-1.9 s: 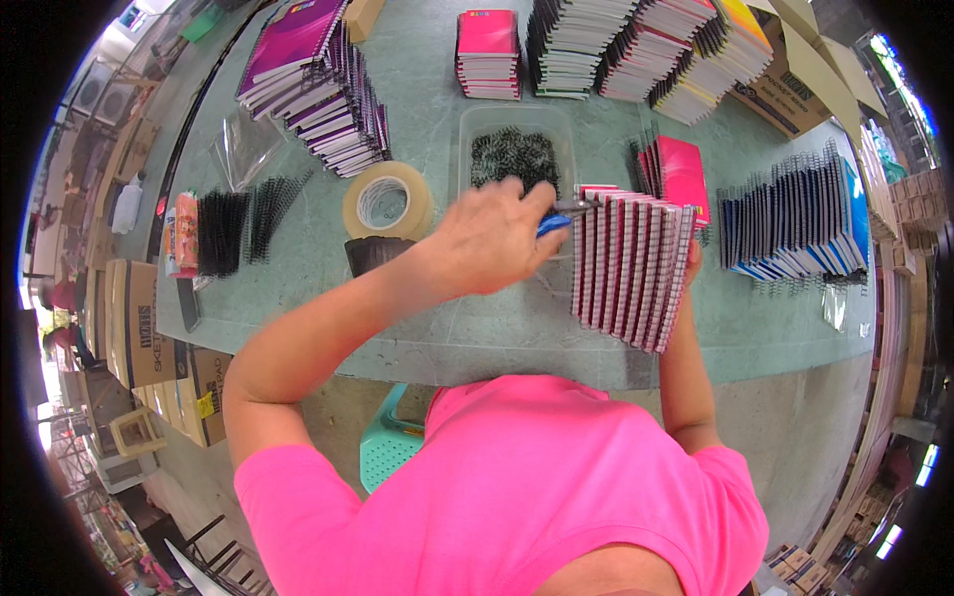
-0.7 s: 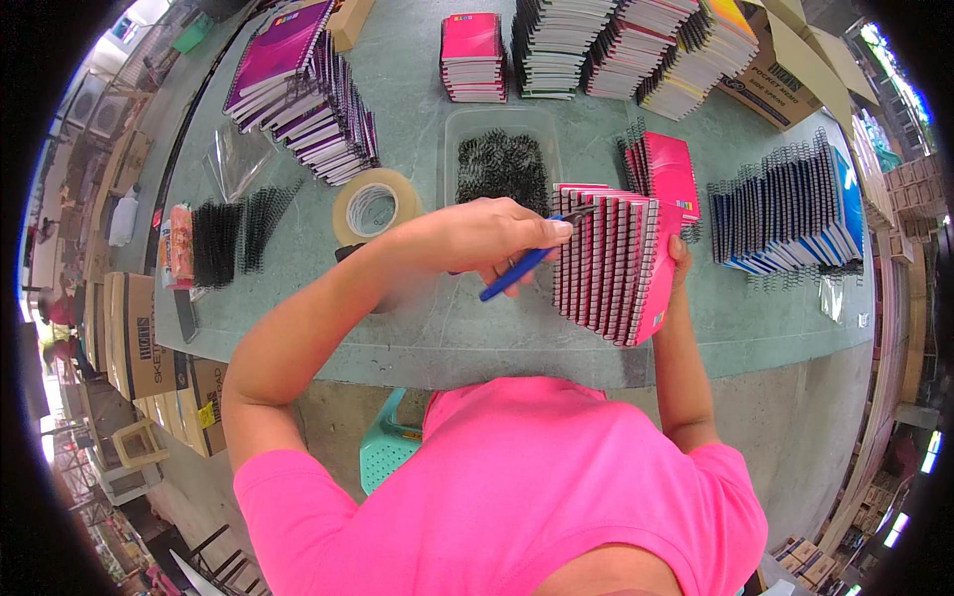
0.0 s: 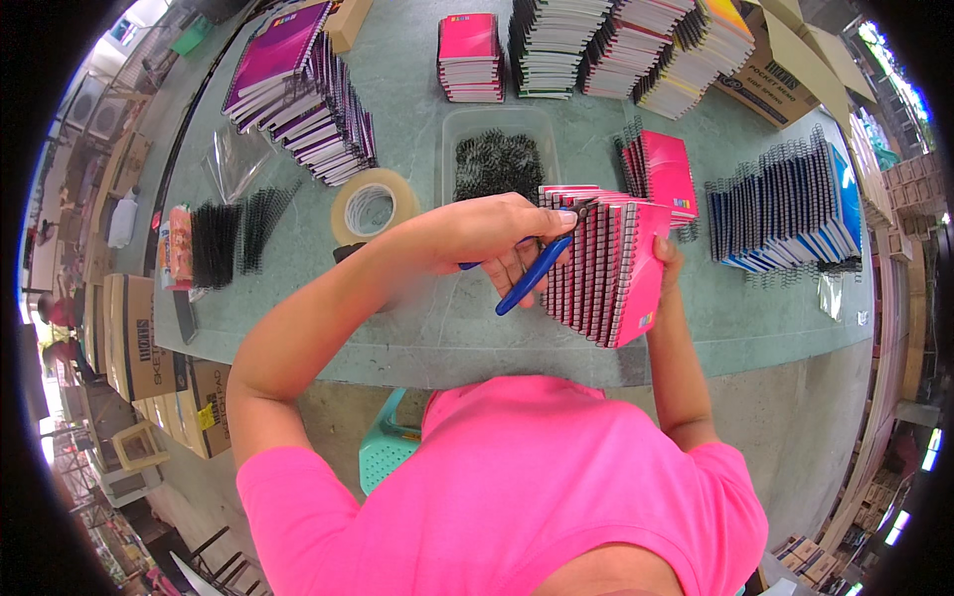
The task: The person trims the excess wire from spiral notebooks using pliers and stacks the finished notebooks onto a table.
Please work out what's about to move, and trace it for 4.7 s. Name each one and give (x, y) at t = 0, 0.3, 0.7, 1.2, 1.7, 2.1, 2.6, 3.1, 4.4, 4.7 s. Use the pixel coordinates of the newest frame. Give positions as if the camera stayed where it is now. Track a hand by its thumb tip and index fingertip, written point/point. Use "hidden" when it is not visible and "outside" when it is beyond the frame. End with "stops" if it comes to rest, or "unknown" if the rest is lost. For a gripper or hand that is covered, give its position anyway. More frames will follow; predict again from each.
blue-handled cutting pliers: (552, 241) (552, 243) (560, 248) (572, 257) (569, 255) (557, 246) (574, 228) (510, 312) stops
bunch of pink spiral notebooks: (605, 264) (606, 262) (608, 260) (616, 269) (615, 272) (610, 265) (611, 269) (645, 262) (463, 13) (467, 10)
left hand: (571, 216)/(554, 265) (570, 216)/(555, 267) (575, 230)/(556, 267) (572, 224)/(586, 291) (574, 223)/(581, 288) (581, 231)/(554, 255) (577, 248)/(549, 219) (544, 333)/(534, 278) (403, 14)/(439, 21) (413, 11)/(448, 12)
right hand: (659, 240)/(609, 221) (662, 238)/(613, 217) (659, 237)/(612, 218) (667, 243)/(611, 220) (667, 245)/(615, 224) (662, 246)/(616, 221) (657, 244)/(617, 224) (704, 251)/(663, 222) (486, 4)/(491, 17) (493, 4)/(492, 18)

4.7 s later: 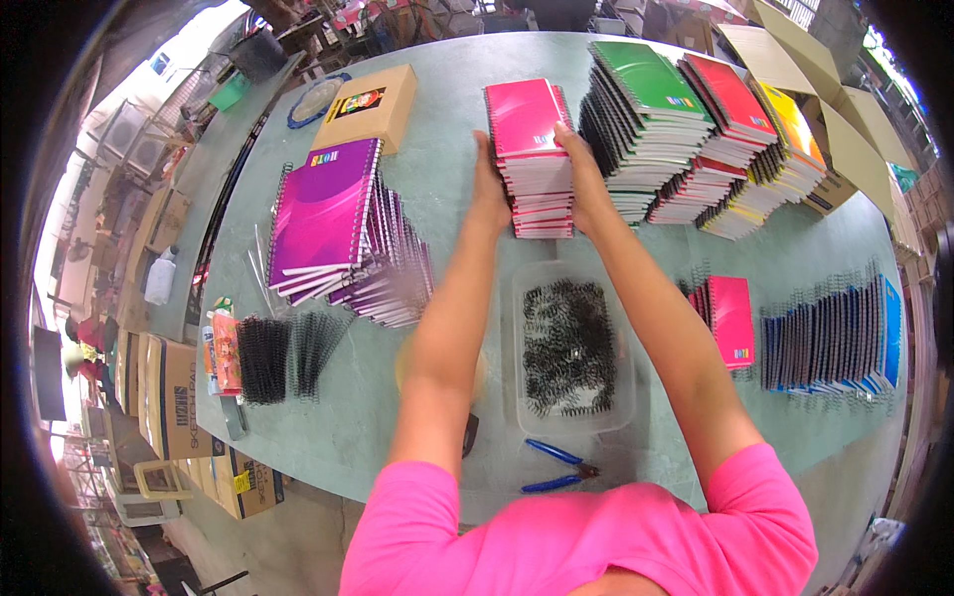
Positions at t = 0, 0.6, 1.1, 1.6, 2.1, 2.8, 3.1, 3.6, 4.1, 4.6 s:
blue-handled cutting pliers: (566, 469) (566, 469) (566, 469) (566, 469) (566, 469) (566, 469) (564, 455) (561, 467) (566, 378) (554, 368)
bunch of pink spiral notebooks: (529, 134) (538, 156) stops
bunch of pink spiral notebooks: (724, 322) (724, 324) (711, 492) (726, 522) (718, 517) (713, 494) (709, 472) (683, 400) (662, 406) (655, 404)
left hand: (469, 131)/(505, 128) (696, 289)/(679, 290) (723, 456)/(713, 428) (763, 469)/(758, 470) (715, 572)/(759, 523) (725, 450)/(720, 450) (603, 496)/(624, 454) (538, 478)/(549, 453) (549, 387)/(555, 352) (538, 378)/(537, 349)
right hand: (561, 134)/(553, 138) (725, 288)/(725, 288) (730, 493)/(719, 479) (690, 536)/(732, 516) (707, 527)/(727, 499) (681, 504)/(730, 485) (744, 475)/(715, 444) (726, 384)/(672, 370) (705, 371)/(660, 367) (698, 370)/(657, 369)

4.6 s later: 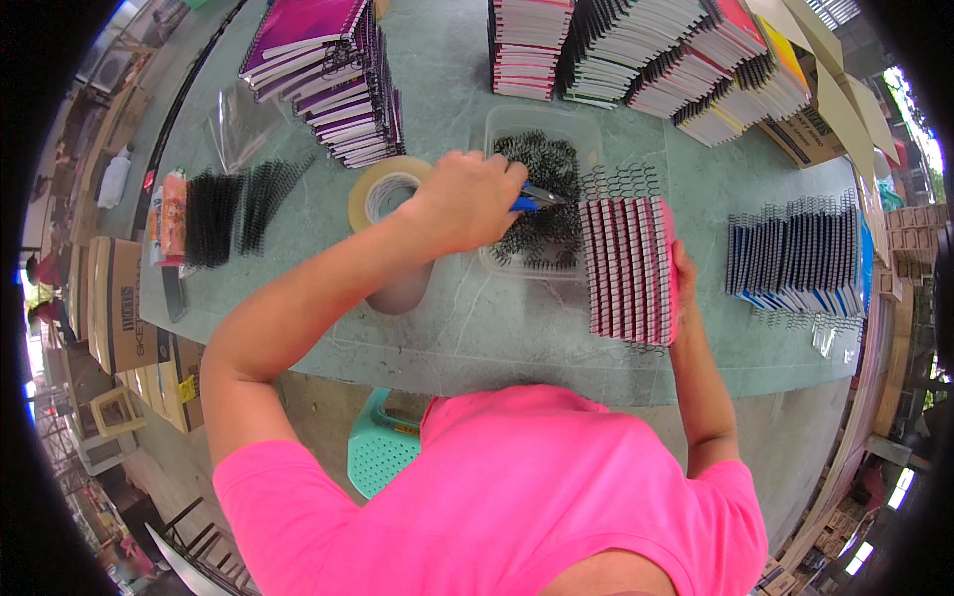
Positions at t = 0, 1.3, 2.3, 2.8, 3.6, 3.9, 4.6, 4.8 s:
blue-handled cutting pliers: (528, 200) (547, 196) (550, 196) (555, 199) (564, 201) (543, 191) (532, 205) (570, 179)
left hand: (507, 213)/(510, 182) (518, 202)/(530, 172) (518, 205)/(533, 175) (525, 206)/(533, 179) (542, 207)/(543, 183) (536, 208)/(530, 177) (547, 236)/(528, 204) (576, 220)/(573, 194)

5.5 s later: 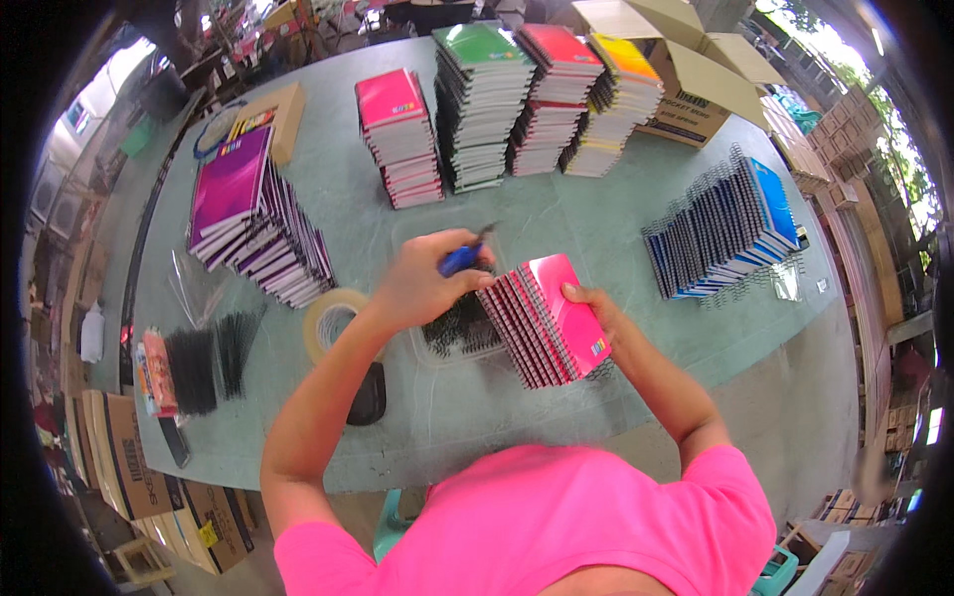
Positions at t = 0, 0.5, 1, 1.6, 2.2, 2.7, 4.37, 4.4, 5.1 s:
blue-handled cutting pliers: (462, 256) (477, 336) (484, 308) (497, 351) (496, 347) (501, 350) (518, 317) (515, 314) (499, 353)
bunch of pink spiral notebooks: (546, 320) (584, 325) (572, 330) (572, 336) (569, 339) (568, 337) (564, 333) (562, 331) (570, 326)
left hand: (485, 281)/(477, 262) (480, 318)/(497, 332) (480, 331)/(466, 307) (502, 327)/(521, 349) (504, 328)/(512, 352) (509, 316)/(517, 350) (528, 310)/(510, 345) (528, 312)/(506, 344) (509, 371)/(490, 343)
right hand: (565, 287)/(530, 293) (623, 291)/(573, 278) (620, 294)/(574, 287) (615, 302)/(566, 297) (612, 306)/(564, 300) (606, 307)/(560, 303) (597, 304)/(553, 299) (596, 303)/(553, 299) (606, 299)/(569, 295)

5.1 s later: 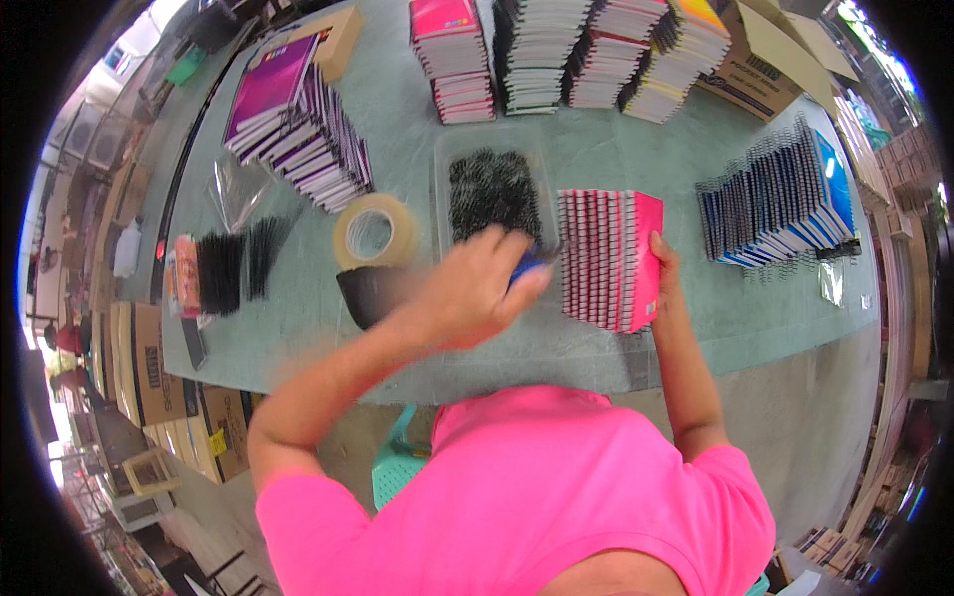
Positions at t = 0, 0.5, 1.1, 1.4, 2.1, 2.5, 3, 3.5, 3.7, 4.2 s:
blue-handled cutting pliers: (528, 264) (523, 352) (523, 352) (523, 352) (509, 333) (479, 221) (472, 204) (468, 200) (475, 205) (481, 198)
bunch of pink spiral notebooks: (610, 259) (577, 380) (604, 236) (611, 245) (603, 261) (590, 256) (588, 256) (584, 250) stops
left hand: (536, 288)/(522, 258) (558, 361)/(568, 309) (586, 283)/(538, 225) (548, 366)/(539, 293) (491, 356)/(500, 325) (467, 238)/(468, 214) (456, 227)/(469, 185) (450, 215)/(462, 175) (455, 225)/(468, 188) (463, 214)/(476, 175)
right hand: (650, 236)/(613, 227) (575, 386)/(548, 342) (657, 266)/(594, 226) (657, 247)/(607, 225) (647, 249)/(603, 237) (632, 235)/(585, 232) (628, 228)/(581, 228) unknown

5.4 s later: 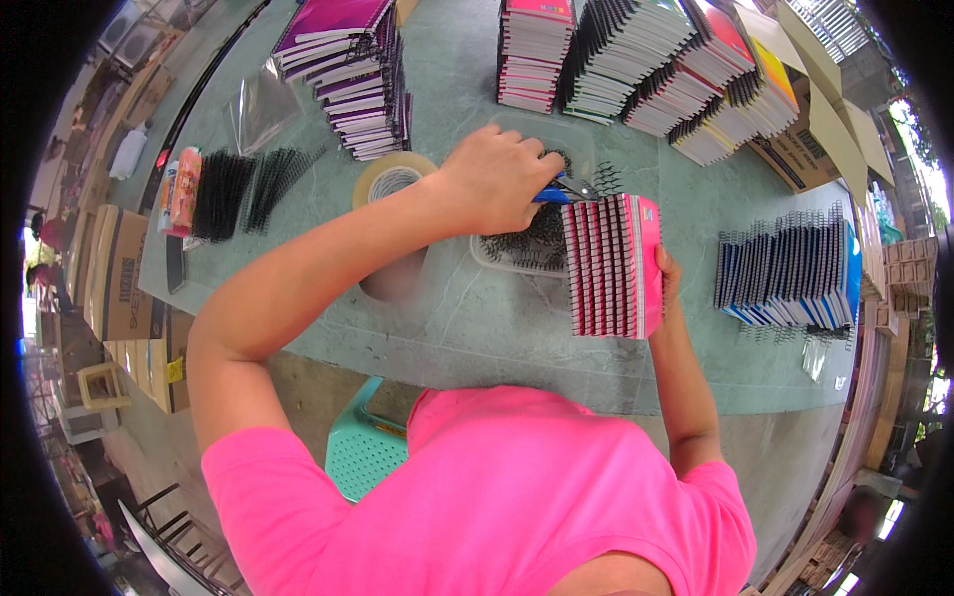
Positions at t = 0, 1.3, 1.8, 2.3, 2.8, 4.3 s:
blue-handled cutting pliers: (555, 191) (559, 188) (555, 196) (558, 174) (538, 162) (563, 221)
bunch of pink spiral notebooks: (611, 265) (616, 264) (610, 266) (612, 264) (617, 253) (634, 272)
left hand: (529, 203)/(542, 172) (547, 208)/(552, 166) (545, 213)/(537, 185) (570, 214)/(570, 193) (550, 181)/(536, 156) (545, 242)/(543, 210)
right hand: (658, 248)/(617, 239) (661, 246)/(619, 239) (654, 247)/(616, 241) (653, 245)/(616, 237) (659, 240)/(625, 230) (683, 261)/(641, 237)

